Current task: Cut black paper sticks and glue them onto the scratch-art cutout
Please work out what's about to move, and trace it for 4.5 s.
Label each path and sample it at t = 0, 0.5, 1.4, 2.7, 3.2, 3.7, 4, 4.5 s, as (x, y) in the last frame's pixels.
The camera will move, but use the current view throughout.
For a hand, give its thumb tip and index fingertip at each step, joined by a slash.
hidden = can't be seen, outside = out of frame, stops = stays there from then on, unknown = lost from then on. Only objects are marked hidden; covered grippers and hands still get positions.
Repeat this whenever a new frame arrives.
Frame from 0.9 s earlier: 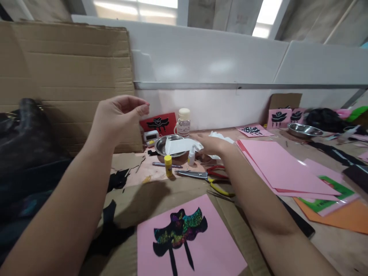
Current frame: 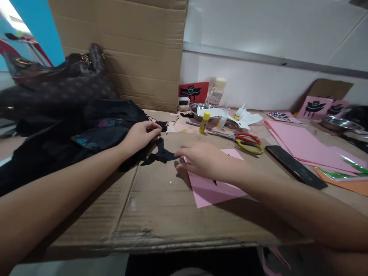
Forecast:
pink sheet with scratch-art cutout: (214, 181) (214, 181) (214, 181) (214, 181) (212, 178) (215, 151) (219, 150) (219, 150)
branched black scrap: (160, 155) (178, 155) (196, 158) (189, 178) (192, 174) (191, 163) (190, 160) (191, 158)
left hand: (163, 129)/(161, 127) (176, 128)/(173, 132) (195, 167)/(189, 169) (186, 154)/(177, 159) (187, 177)/(193, 179) (187, 174)/(193, 179) (188, 182)/(195, 183) (190, 182)/(199, 178)
right hand: (177, 166)/(177, 163) (183, 143)/(185, 152) (212, 130)/(216, 140) (188, 167)/(189, 173) (222, 189)/(214, 160) (209, 156)/(204, 141) (178, 152)/(173, 147) (235, 192)/(239, 199)

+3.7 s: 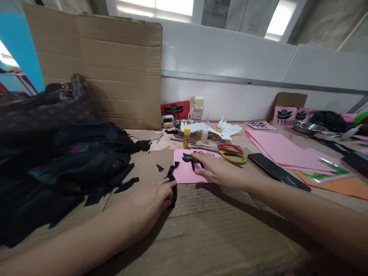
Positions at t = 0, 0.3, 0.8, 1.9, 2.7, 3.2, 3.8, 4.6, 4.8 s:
branched black scrap: (173, 182) (171, 180) (172, 177) (173, 178) (182, 190) stops
small white glue bottle: (205, 136) (205, 136) (205, 136) (211, 123) (208, 163) (200, 176) (202, 164) (209, 162) (210, 164)
left hand: (168, 196)/(176, 201) (170, 206)/(179, 206) (172, 206)/(183, 199) (174, 208)/(173, 217) (182, 162)/(180, 160) (190, 170)/(183, 178) (176, 148)/(165, 167) (189, 148)/(186, 149) (204, 161)/(200, 159)
right hand: (191, 172)/(187, 157) (161, 171)/(155, 166) (209, 214)/(218, 221) (206, 120)/(205, 121) (198, 168)/(197, 160) (191, 185)/(191, 176) (198, 170)/(199, 168) (207, 166)/(201, 161) (205, 170)/(201, 164)

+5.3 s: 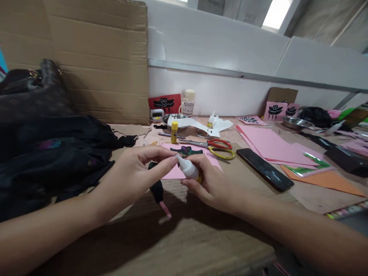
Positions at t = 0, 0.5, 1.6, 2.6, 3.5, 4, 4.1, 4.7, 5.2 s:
branched black scrap: (156, 189) (156, 189) (156, 189) (156, 189) (156, 189) (156, 189) (156, 189) (156, 189) (151, 178)
small white glue bottle: (189, 169) (186, 171) (186, 174) (188, 174) (197, 156) (196, 158) (196, 158) (196, 162) (196, 216)
left hand: (181, 159)/(183, 166) (176, 158)/(181, 167) (178, 157)/(183, 165) (181, 161)/(182, 170) (186, 167)/(180, 169) unknown
right hand: (179, 180)/(180, 164) (179, 182)/(178, 172) (182, 177)/(177, 173) (184, 180)/(177, 171) (189, 153)/(191, 160) (186, 155)/(191, 162) (187, 154)/(192, 161) (178, 172)/(187, 165) (181, 216)/(182, 218)

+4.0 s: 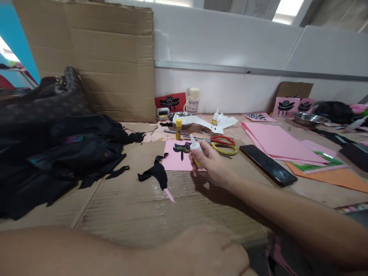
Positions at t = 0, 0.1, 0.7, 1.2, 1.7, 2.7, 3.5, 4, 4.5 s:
branched black scrap: (156, 172) (156, 172) (156, 172) (156, 169) (150, 163) stops
small white glue bottle: (196, 151) (197, 151) (197, 155) (195, 201) (196, 211) (199, 203) (192, 204) (191, 188) (191, 186)
right hand: (187, 147)/(193, 155) (187, 147)/(193, 154) (180, 163)/(189, 157) (182, 201)/(183, 201) (182, 207)/(179, 212) (180, 204)/(184, 205) (180, 205)/(177, 206) (178, 200)/(181, 198) (179, 192)/(181, 191)

